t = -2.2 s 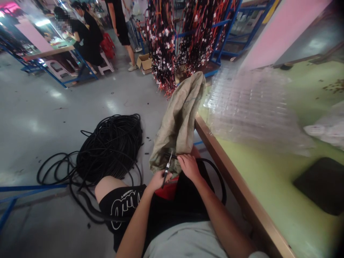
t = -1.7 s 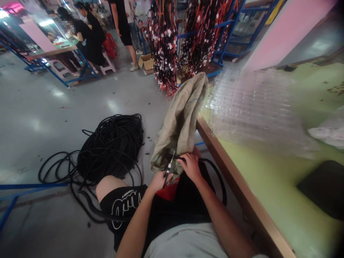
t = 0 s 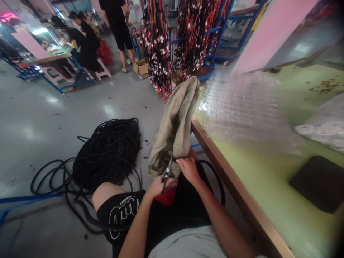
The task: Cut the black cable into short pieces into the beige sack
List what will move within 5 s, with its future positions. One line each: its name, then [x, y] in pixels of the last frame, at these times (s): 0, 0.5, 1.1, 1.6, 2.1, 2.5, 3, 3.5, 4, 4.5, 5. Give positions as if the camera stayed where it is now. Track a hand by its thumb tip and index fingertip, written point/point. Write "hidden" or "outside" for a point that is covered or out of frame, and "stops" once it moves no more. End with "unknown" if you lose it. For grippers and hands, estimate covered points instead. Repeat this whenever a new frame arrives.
black-handled scissors: [167, 171] [168, 172] [167, 172] [164, 172] [165, 174] [165, 174] [166, 173] [165, 174] [165, 176] [165, 177] [167, 178]
long black cable: [177, 160] [179, 161] [177, 161] [176, 162] [176, 159] [175, 164] [176, 162] [174, 166] [175, 167] [174, 167] [179, 166]
left hand: [171, 179]/[170, 183] [172, 179]/[171, 185] [171, 180]/[170, 182] [169, 179]/[167, 185] [169, 183]/[168, 184] [170, 184]/[169, 181] [169, 180]/[168, 187] [170, 182]/[168, 187] [170, 184]/[168, 191] [171, 187]/[168, 191] [173, 186]/[172, 191]
right hand: [177, 160]/[177, 164] [177, 161]/[179, 161] [177, 161]/[178, 165] [177, 162]/[178, 162] [179, 162]/[179, 159] [175, 166]/[175, 163] [175, 165]/[175, 162] [174, 166]/[176, 169] [175, 168]/[177, 171] [175, 168]/[174, 167] [177, 168]/[178, 167]

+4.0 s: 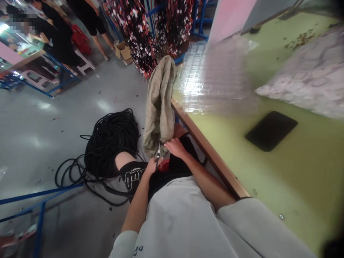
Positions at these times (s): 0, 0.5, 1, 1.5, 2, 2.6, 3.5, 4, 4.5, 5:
right hand: [165, 145]/[167, 147] [164, 145]/[164, 144] [166, 144]/[167, 144] [162, 145]/[164, 146] [160, 147]/[162, 144] stops

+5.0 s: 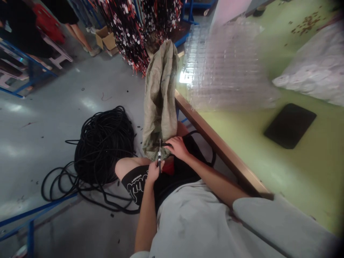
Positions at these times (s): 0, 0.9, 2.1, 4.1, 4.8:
left hand: [164, 162]/[164, 164] [164, 161]/[163, 162] [165, 163]/[163, 158] unknown
right hand: [165, 147]/[166, 145] [164, 148]/[166, 147] [165, 146]/[164, 143] [166, 145]/[164, 144] [173, 140]/[172, 146]

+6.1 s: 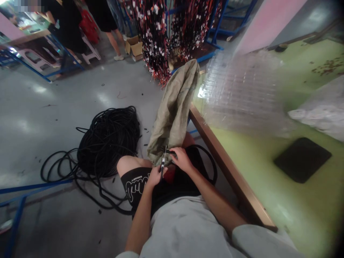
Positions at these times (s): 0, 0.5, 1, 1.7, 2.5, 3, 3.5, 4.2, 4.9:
right hand: [172, 154]/[169, 151] [172, 153]/[170, 151] [171, 154]/[170, 153] [175, 150]/[175, 146] [173, 152]/[172, 151] stops

